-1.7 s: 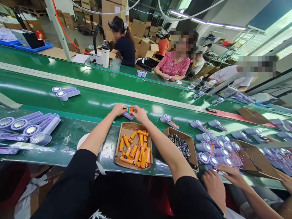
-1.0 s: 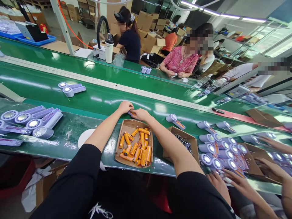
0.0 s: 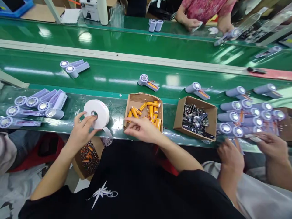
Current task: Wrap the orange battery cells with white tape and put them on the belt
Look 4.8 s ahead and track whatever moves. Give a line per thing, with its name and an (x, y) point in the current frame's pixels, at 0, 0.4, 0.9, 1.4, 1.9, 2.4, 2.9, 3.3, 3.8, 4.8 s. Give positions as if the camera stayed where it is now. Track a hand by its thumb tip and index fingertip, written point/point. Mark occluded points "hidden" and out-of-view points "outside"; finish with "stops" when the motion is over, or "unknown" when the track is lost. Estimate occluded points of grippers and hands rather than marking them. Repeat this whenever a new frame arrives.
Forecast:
white tape roll: (97, 114) (97, 110) (113, 113) (115, 114) (117, 115) (117, 118) (121, 121) (124, 123) (130, 123) (94, 118)
orange battery cell: hidden hidden hidden (142, 104) (144, 110) (149, 111) (137, 111) (137, 112) (153, 111) (157, 109)
left hand: (96, 127)/(97, 117) (95, 123)/(96, 113) (110, 126)/(113, 115) (111, 126)/(116, 116) (112, 127)/(119, 119) (112, 128)/(120, 120) (114, 129)/(124, 125) (115, 129)/(127, 127) (131, 135)/(134, 126) (102, 98)/(102, 96)
right hand: (122, 131)/(119, 122) (112, 153)/(112, 151) (130, 113)/(129, 110) (138, 104)/(138, 97) (144, 105)/(142, 98) (152, 105)/(147, 99) (141, 116)/(138, 112) (139, 118)/(134, 118) (166, 104)/(157, 102) (156, 111)/(161, 105)

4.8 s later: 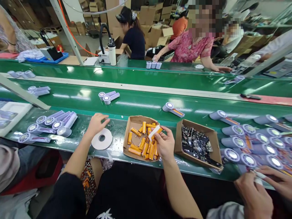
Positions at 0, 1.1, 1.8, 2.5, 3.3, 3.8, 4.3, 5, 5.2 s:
white tape roll: (102, 139) (102, 139) (102, 139) (102, 139) (97, 137) (101, 135) (103, 135) (121, 141) (121, 140)
purple handheld fan housing: (110, 99) (135, 108) (139, 110) (145, 107) (153, 106) stops
orange battery cell: (156, 133) (141, 103) (142, 110) (148, 107) (159, 108) stops
orange battery cell: hidden hidden hidden hidden hidden (135, 131) (153, 125) (140, 135) (137, 139)
left hand: (108, 120)/(109, 117) (135, 106)/(134, 104) (139, 106)/(138, 104) (142, 102)/(140, 99) (97, 147)/(97, 141) (101, 146)/(103, 136) (99, 147)/(103, 136) (114, 148)/(124, 145) (115, 146)/(125, 143)
right hand: (154, 134)/(159, 129) (137, 106)/(137, 101) (138, 112)/(135, 109) (145, 104)/(143, 104) (104, 170)/(105, 176) (135, 133)/(135, 135) (149, 124)/(151, 123) (138, 140)/(134, 130) (135, 142)/(132, 138)

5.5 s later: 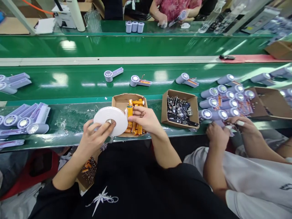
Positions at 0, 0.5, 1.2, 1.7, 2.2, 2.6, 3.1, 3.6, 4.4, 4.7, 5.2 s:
white tape roll: (110, 121) (85, 123) (84, 124) (84, 124) (84, 124) (84, 124) (84, 124) (84, 124) (86, 126) (83, 124) (79, 123)
purple handheld fan housing: (112, 74) (112, 74) (119, 72) (117, 81) (122, 85) (124, 88) (126, 88) (131, 87) (135, 82) stops
orange battery cell: (130, 112) (159, 100) (143, 117) (147, 107) (125, 79) (124, 88) (128, 88) (132, 88) (141, 86) stops
left hand: (106, 129)/(116, 124) (91, 135)/(89, 126) (118, 76)/(118, 73) (125, 77)/(118, 79) (122, 84)/(120, 80) (124, 84)/(122, 82) (128, 84)/(126, 83) (130, 84)/(128, 82) (92, 137)/(90, 125) (86, 133)/(84, 126) (84, 132)/(80, 127)
right hand: (125, 120)/(127, 111) (158, 99)/(163, 94) (137, 119)/(140, 111) (141, 109)/(144, 102) (124, 84)/(124, 77) (125, 90)/(123, 89) (127, 91)/(126, 89) (131, 88)/(129, 89) (139, 124)/(137, 123) (116, 131)/(115, 126) (106, 152)/(107, 155)

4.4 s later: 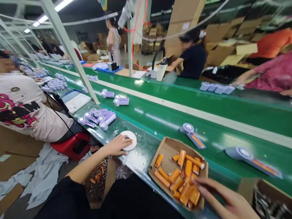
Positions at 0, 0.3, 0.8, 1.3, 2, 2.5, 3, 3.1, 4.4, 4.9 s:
white tape roll: (128, 141) (129, 137) (131, 136) (139, 140) (153, 153) (157, 157) (158, 153) (158, 154) (166, 154) (169, 154)
orange battery cell: hidden hidden hidden hidden (171, 161) (175, 169) (174, 163) (174, 164) (176, 160) (178, 162)
left hand: (126, 153)/(131, 142) (126, 146)/(127, 140) (128, 145)/(130, 140) (131, 151)/(135, 153) (141, 157)/(150, 158) (142, 158)/(157, 164) (144, 157)/(158, 160) (144, 156)/(158, 162) (147, 155)/(158, 161) (147, 153)/(158, 157)
right hand: (189, 183)/(185, 179) (159, 167)/(157, 161) (135, 178)/(134, 182) (163, 156)/(161, 157) (168, 164)/(166, 163) (168, 169)/(168, 166) (166, 163)/(168, 163) (164, 166)/(171, 171) (169, 164)/(169, 164) (173, 164)/(173, 152)

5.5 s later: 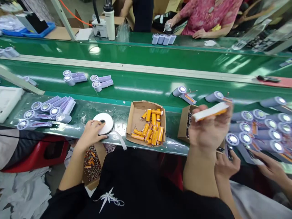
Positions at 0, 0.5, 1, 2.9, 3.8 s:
white tape roll: (103, 123) (101, 123) (101, 123) hidden (119, 126)
purple handheld fan housing: (101, 85) (103, 86) (129, 92) (164, 95) (164, 95)
orange battery cell: (169, 133) (192, 143) (143, 87) (169, 97) (169, 97)
left hand: (108, 135)/(107, 126) (115, 89)/(112, 87) (131, 90)/(130, 91) unknown

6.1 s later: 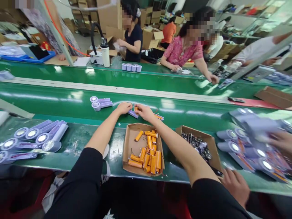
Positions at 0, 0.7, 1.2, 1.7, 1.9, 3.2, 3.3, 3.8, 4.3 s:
white tape roll: (106, 151) (106, 151) (106, 151) (106, 151) (106, 151) (92, 147) (91, 147) (112, 150) (118, 152)
purple handheld fan housing: (131, 113) (134, 115) (137, 117) (145, 114) (145, 113) (148, 122) stops
orange battery cell: (136, 109) (138, 112) (141, 113) (145, 115) (149, 115) (154, 125) stops
orange battery cell: hidden hidden hidden hidden hidden (137, 138) (137, 138) (135, 146) (134, 149)
left hand: (133, 109)/(131, 108) (136, 112)/(134, 109) (138, 111)/(136, 108) (142, 107)/(139, 107) (143, 105)/(141, 105) unknown
right hand: (136, 112)/(133, 106) (138, 114)/(137, 111) (139, 116)/(137, 112) (142, 112)/(141, 111) (149, 108)/(147, 111) (136, 142)/(132, 140) (139, 139)/(135, 137) (134, 145)/(129, 134) (134, 151)/(125, 143)

